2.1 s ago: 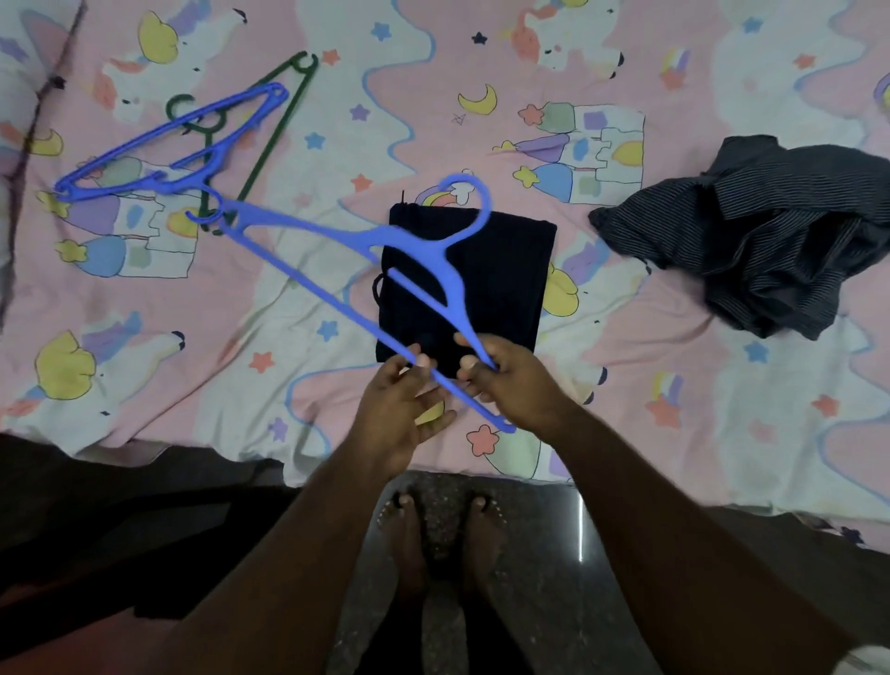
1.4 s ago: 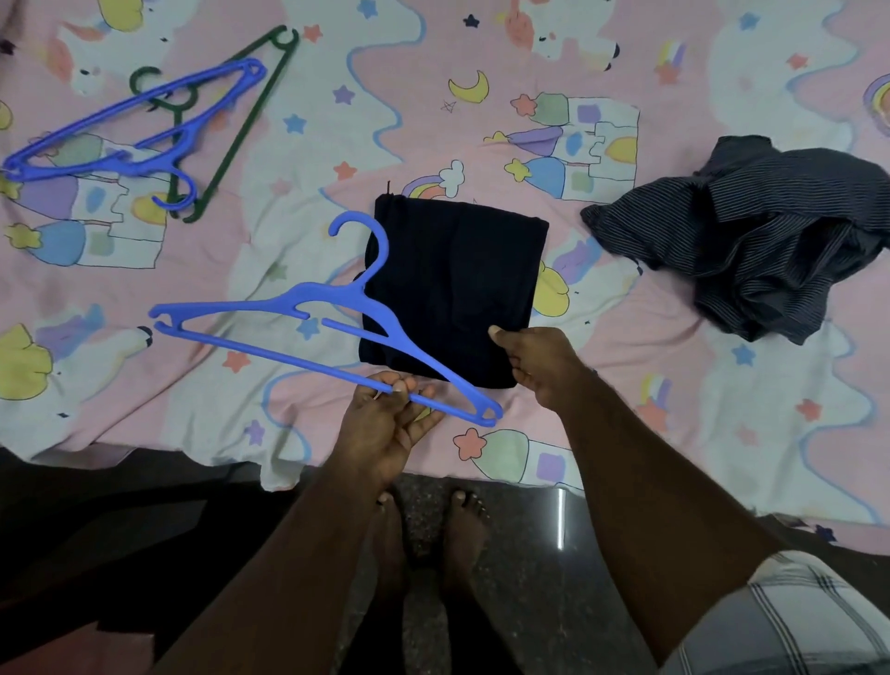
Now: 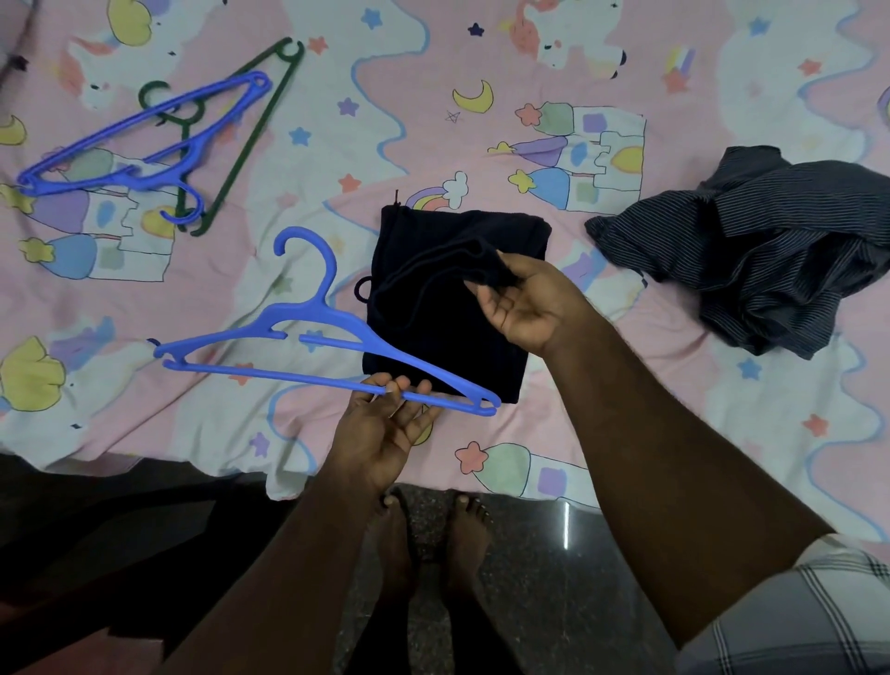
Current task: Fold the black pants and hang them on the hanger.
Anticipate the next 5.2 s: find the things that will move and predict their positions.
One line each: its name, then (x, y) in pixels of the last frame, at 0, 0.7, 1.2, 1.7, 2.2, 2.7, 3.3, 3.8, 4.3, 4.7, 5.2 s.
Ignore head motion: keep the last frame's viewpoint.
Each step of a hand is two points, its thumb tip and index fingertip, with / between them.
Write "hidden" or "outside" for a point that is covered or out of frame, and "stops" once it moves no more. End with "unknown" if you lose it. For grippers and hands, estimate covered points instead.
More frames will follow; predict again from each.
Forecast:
blue plastic hanger: (309, 315) (306, 300) (330, 262) (351, 258) (361, 242) (364, 256) (400, 265) (363, 317) (368, 290) (381, 274) (402, 263)
black drawstring pants: (448, 299) (453, 294) (455, 293) (454, 290) (454, 290) (455, 293) (462, 291) (456, 292) (460, 290) (459, 286) (463, 280)
left hand: (404, 385)/(399, 382) (410, 345)/(411, 341) (421, 344)/(423, 343) (420, 345)/(424, 341) (419, 342)/(418, 339) (437, 348)/(431, 341) (451, 364)/(448, 358) (448, 358)/(441, 336) (428, 353)/(432, 348) (399, 333)/(402, 329) (409, 333)/(414, 327)
right hand: (489, 260)/(477, 263) (482, 307)/(481, 286) (483, 310)/(489, 294) (479, 315)/(485, 299) (476, 317)/(479, 304) (474, 345)/(494, 324) (475, 341)/(472, 362) (486, 355)/(488, 351) (502, 331)/(490, 342) (509, 321)/(490, 330) (474, 288)/(456, 326)

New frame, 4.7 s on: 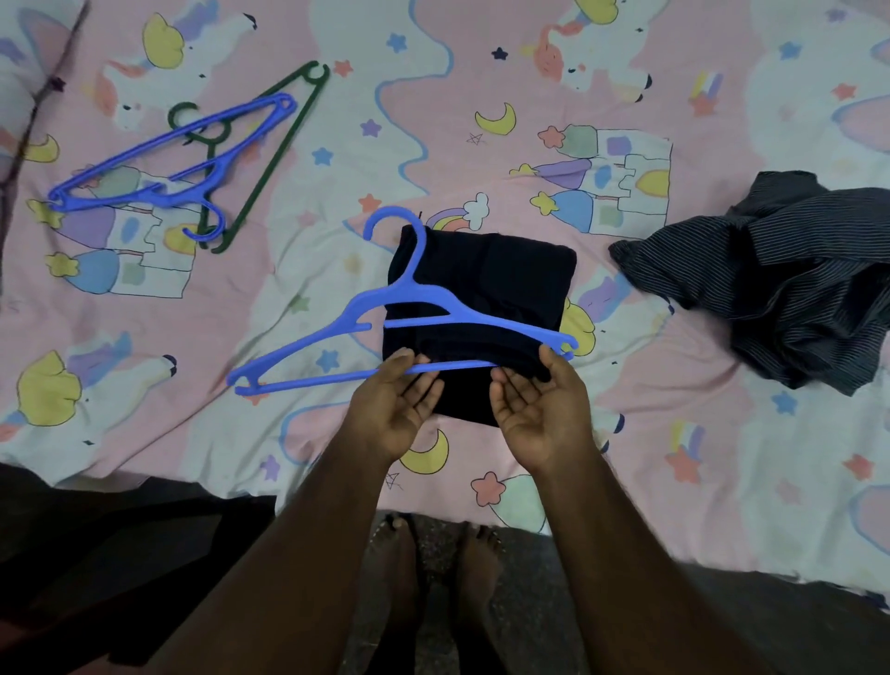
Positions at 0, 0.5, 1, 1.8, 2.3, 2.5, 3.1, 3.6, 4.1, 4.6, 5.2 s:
blue plastic hanger: (400, 296) (422, 286) (422, 284) (460, 254) (479, 224) (474, 222) (493, 221) (501, 213) (486, 208) (493, 201) (495, 170)
black drawstring pants: (478, 309) (483, 303) (484, 326) (476, 339) (472, 337) (477, 337) (477, 337) (477, 337) (468, 339) (468, 339) (472, 314)
left hand: (416, 357)/(420, 353) (427, 358)/(433, 352) (408, 326)/(441, 326) (455, 335)/(422, 317) (401, 297)/(391, 316) (373, 255)/(383, 269) (457, 225)/(478, 243) (458, 225)/(463, 228) (433, 228)/(431, 226) (431, 217)/(432, 217) (439, 202)/(420, 199)
right hand: (532, 348)/(510, 356) (497, 314)/(475, 351) (468, 354)/(459, 361) (516, 304)/(518, 291) (528, 261)/(535, 244) (566, 269)/(574, 258) (579, 262)/(582, 266) (577, 243)/(572, 241) (534, 231)/(533, 225) (552, 232)/(555, 241) (561, 229)/(564, 225)

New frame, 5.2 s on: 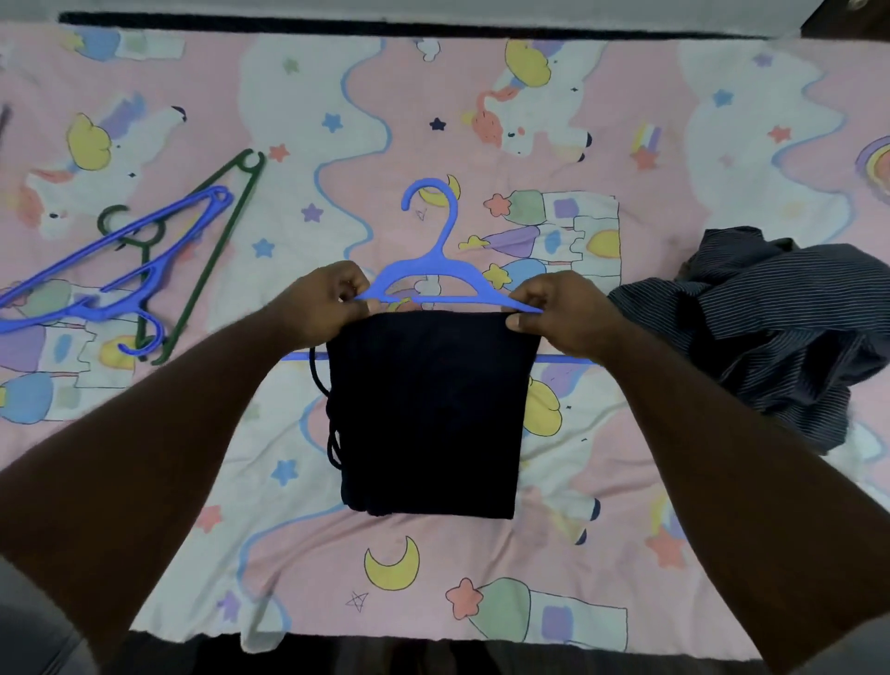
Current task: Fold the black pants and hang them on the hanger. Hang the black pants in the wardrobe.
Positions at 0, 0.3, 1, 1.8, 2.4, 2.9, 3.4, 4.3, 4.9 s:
blue plastic hanger: (432, 269) (395, 222) hidden hidden hidden hidden hidden hidden hidden
black drawstring pants: (428, 412) (402, 356) hidden hidden hidden hidden hidden hidden hidden
left hand: (378, 305)/(358, 305) (305, 275)/(276, 269) unknown
right hand: (509, 323)/(511, 317) (518, 287)/(516, 275) unknown

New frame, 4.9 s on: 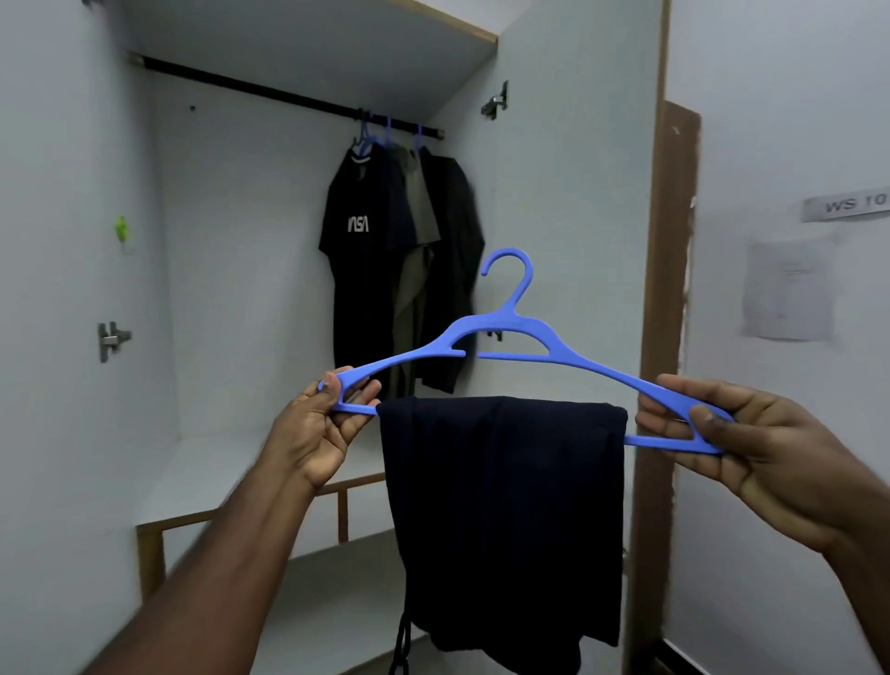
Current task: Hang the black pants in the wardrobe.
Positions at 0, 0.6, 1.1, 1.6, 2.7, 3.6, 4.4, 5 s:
blue plastic hanger: (502, 323) (422, 293) (386, 270) (364, 246) (353, 192) (359, 127) (359, 122) (352, 130)
black drawstring pants: (508, 522) (433, 450) (398, 409) (375, 366) (362, 297) (366, 230) (368, 216) (362, 216)
left hand: (334, 376)/(354, 372) (300, 334)/(311, 333) (281, 309)/(292, 310) (272, 288)/(279, 286) (285, 243)/(290, 244) (280, 185)/(300, 189) (281, 176)/(310, 180) (286, 190)/(305, 194)
right hand: (701, 415)/(660, 394) (537, 336)/(523, 324) (466, 304)/(461, 294) (409, 278)/(412, 265) (386, 223)/(377, 219) (375, 159)/(367, 157) (378, 149)/(375, 144) (379, 156)/(388, 142)

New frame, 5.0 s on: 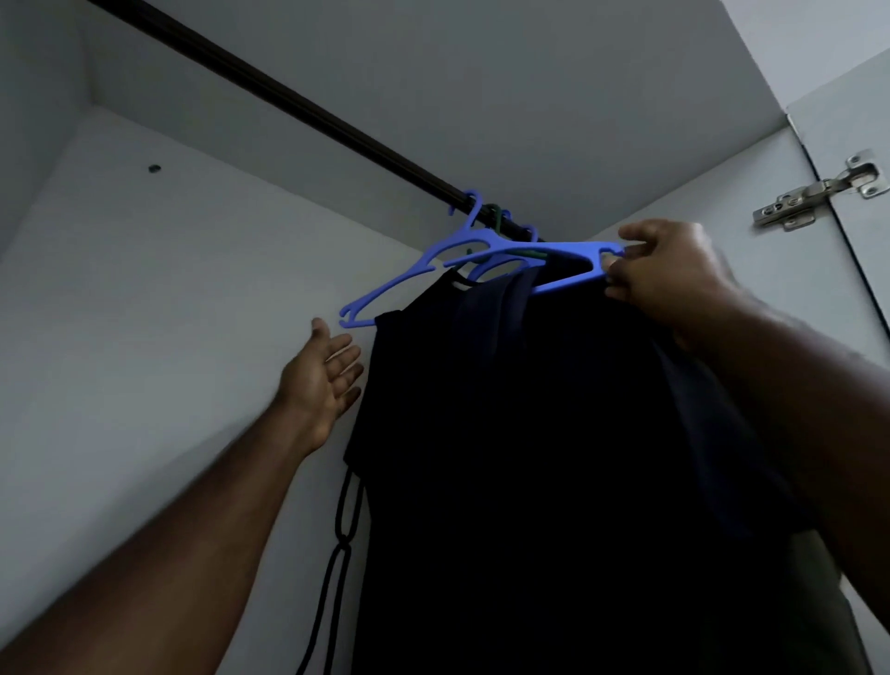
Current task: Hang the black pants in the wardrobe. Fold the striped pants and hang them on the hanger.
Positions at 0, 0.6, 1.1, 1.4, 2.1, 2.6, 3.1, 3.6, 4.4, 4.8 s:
left hand: (322, 320)/(355, 338) (362, 440)/(340, 404) (808, 653)/(669, 496) unknown
right hand: (607, 254)/(617, 232) (546, 422)/(549, 335) outside unknown

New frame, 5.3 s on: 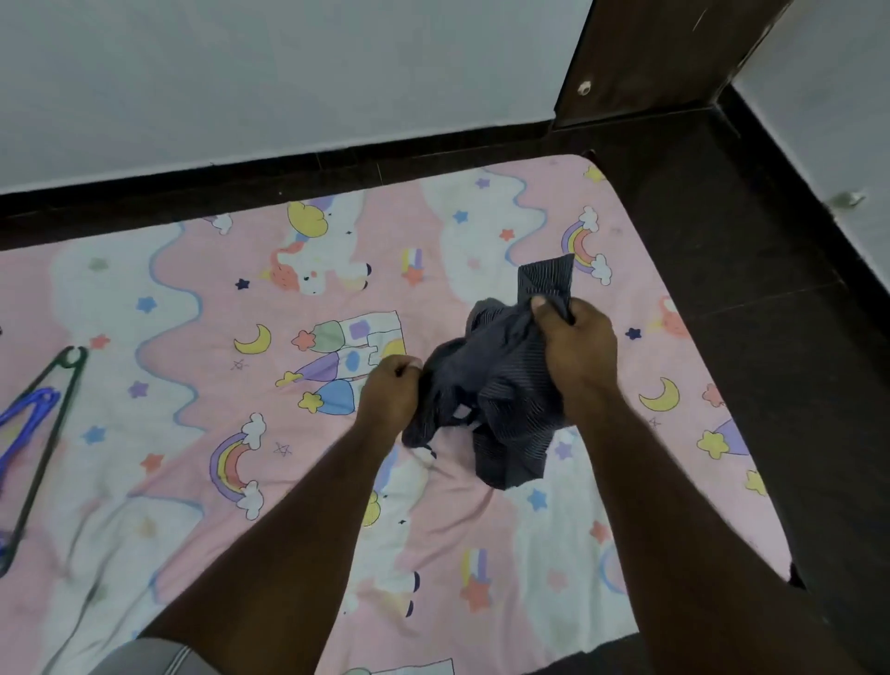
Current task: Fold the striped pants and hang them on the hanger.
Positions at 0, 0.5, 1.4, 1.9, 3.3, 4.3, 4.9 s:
dark striped pants: (501, 383) (226, 421) outside outside outside outside outside
left hand: (414, 363)/(422, 372) (248, 466)/(269, 411) outside outside unknown
right hand: (534, 297)/(540, 327) (186, 237)/(199, 286) outside outside (72, 485)/(52, 452) outside (2, 416)/(10, 354)

